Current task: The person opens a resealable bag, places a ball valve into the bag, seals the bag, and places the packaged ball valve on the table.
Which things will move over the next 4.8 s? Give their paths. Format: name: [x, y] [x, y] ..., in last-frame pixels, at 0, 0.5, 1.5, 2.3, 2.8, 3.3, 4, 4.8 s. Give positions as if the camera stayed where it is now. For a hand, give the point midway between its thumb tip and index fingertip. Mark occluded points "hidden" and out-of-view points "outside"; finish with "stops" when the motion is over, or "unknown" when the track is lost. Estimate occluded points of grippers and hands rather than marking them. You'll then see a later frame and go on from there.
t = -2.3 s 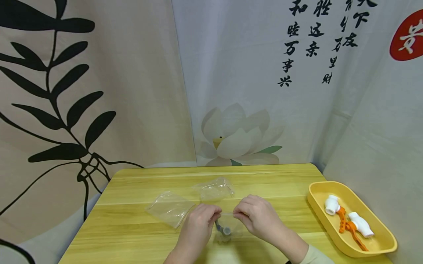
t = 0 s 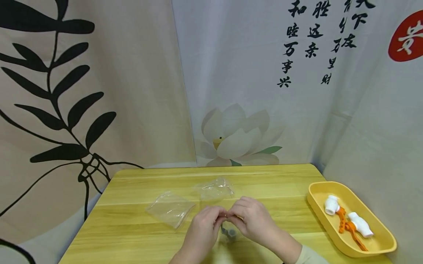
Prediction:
clear bag containing metal ball valve: [229, 231] [229, 232] [225, 229] [226, 228] [226, 229] [226, 229] [240, 219] [247, 192]
left hand: [223, 216] [222, 217] [214, 215] [215, 215] [217, 216] [221, 222] [232, 230] [242, 203]
right hand: [222, 218] [223, 217] [236, 216] [235, 215] [229, 217] [230, 217] [246, 208] [258, 211]

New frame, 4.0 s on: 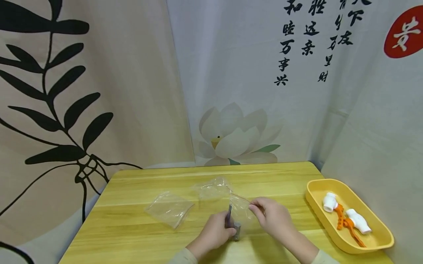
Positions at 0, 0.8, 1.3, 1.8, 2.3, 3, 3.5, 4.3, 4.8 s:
clear bag containing metal ball valve: [238, 218] [246, 191] [240, 186] stops
clear resealable plastic bag: [213, 189] [213, 189] [213, 189] [203, 188] [204, 186] [217, 206] [214, 214] [205, 222] [228, 221]
left hand: [231, 229] [241, 202] [228, 189] [224, 182] [208, 185] [209, 215] [212, 218] [211, 214] [223, 224]
right hand: [244, 207] [257, 210] [255, 218] [251, 223] [250, 222] [249, 222] [247, 223] [244, 225] [230, 221]

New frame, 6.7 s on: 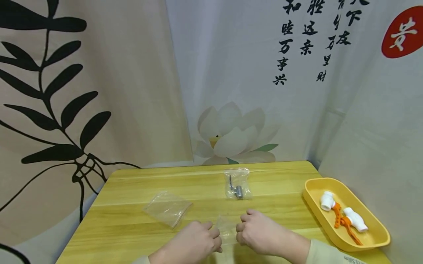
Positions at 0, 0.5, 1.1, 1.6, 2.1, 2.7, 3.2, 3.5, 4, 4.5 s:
clear resealable plastic bag: [227, 233] [226, 236] [225, 234] [224, 232] [223, 230] [219, 224] stops
left hand: [215, 250] [213, 245] [214, 240] [215, 238] [213, 237] [210, 230] stops
right hand: [241, 241] [233, 246] [230, 241] [229, 235] [244, 226] [326, 204] [338, 216] [331, 217] unknown

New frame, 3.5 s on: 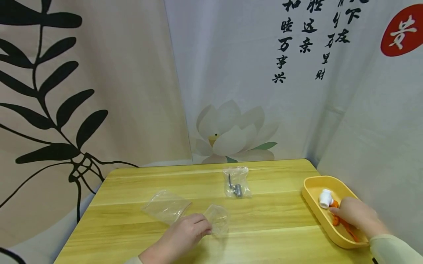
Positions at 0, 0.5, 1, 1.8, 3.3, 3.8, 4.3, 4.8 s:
clear resealable plastic bag: [217, 223] [216, 223] [216, 223] [217, 222] [226, 227] [228, 229] [228, 230] [229, 233]
white ball valve with orange handle: [328, 201] hidden hidden [338, 198] [232, 211] [232, 220] [231, 221] [232, 228]
left hand: [208, 231] [207, 231] [207, 231] [208, 230] [215, 228] [218, 227] [219, 226] [222, 226]

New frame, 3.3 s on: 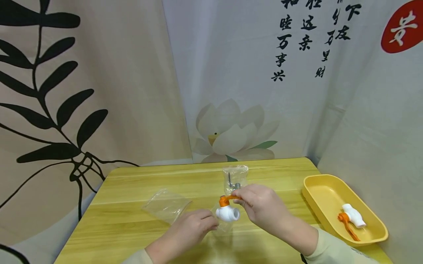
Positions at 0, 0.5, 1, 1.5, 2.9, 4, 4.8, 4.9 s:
white ball valve with orange handle: [227, 210] [228, 219] [228, 220] [230, 227] [224, 228] stops
left hand: [214, 227] [216, 226] [217, 225] [220, 225] [215, 223] [205, 216] [206, 212] [206, 212]
right hand: [228, 197] [225, 206] [222, 209] [221, 214] [223, 223] [231, 208] [232, 210] [233, 211]

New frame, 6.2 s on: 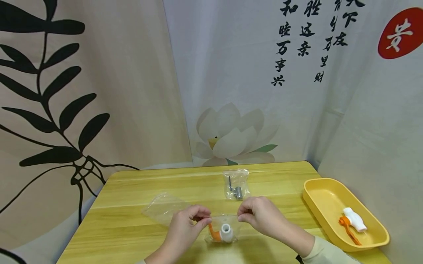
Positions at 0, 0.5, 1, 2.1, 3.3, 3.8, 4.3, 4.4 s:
clear resealable plastic bag: [223, 229] [225, 229] [224, 230] [226, 231] [226, 234] [226, 234] stops
white ball valve with orange handle: [224, 232] [225, 233] [225, 233] [226, 234] [227, 235] [228, 236] [232, 238] [233, 238]
left hand: [208, 217] [210, 216] [213, 221] [215, 222] [221, 224] stops
right hand: [234, 218] [233, 218] [230, 219] [228, 222] [222, 225] stops

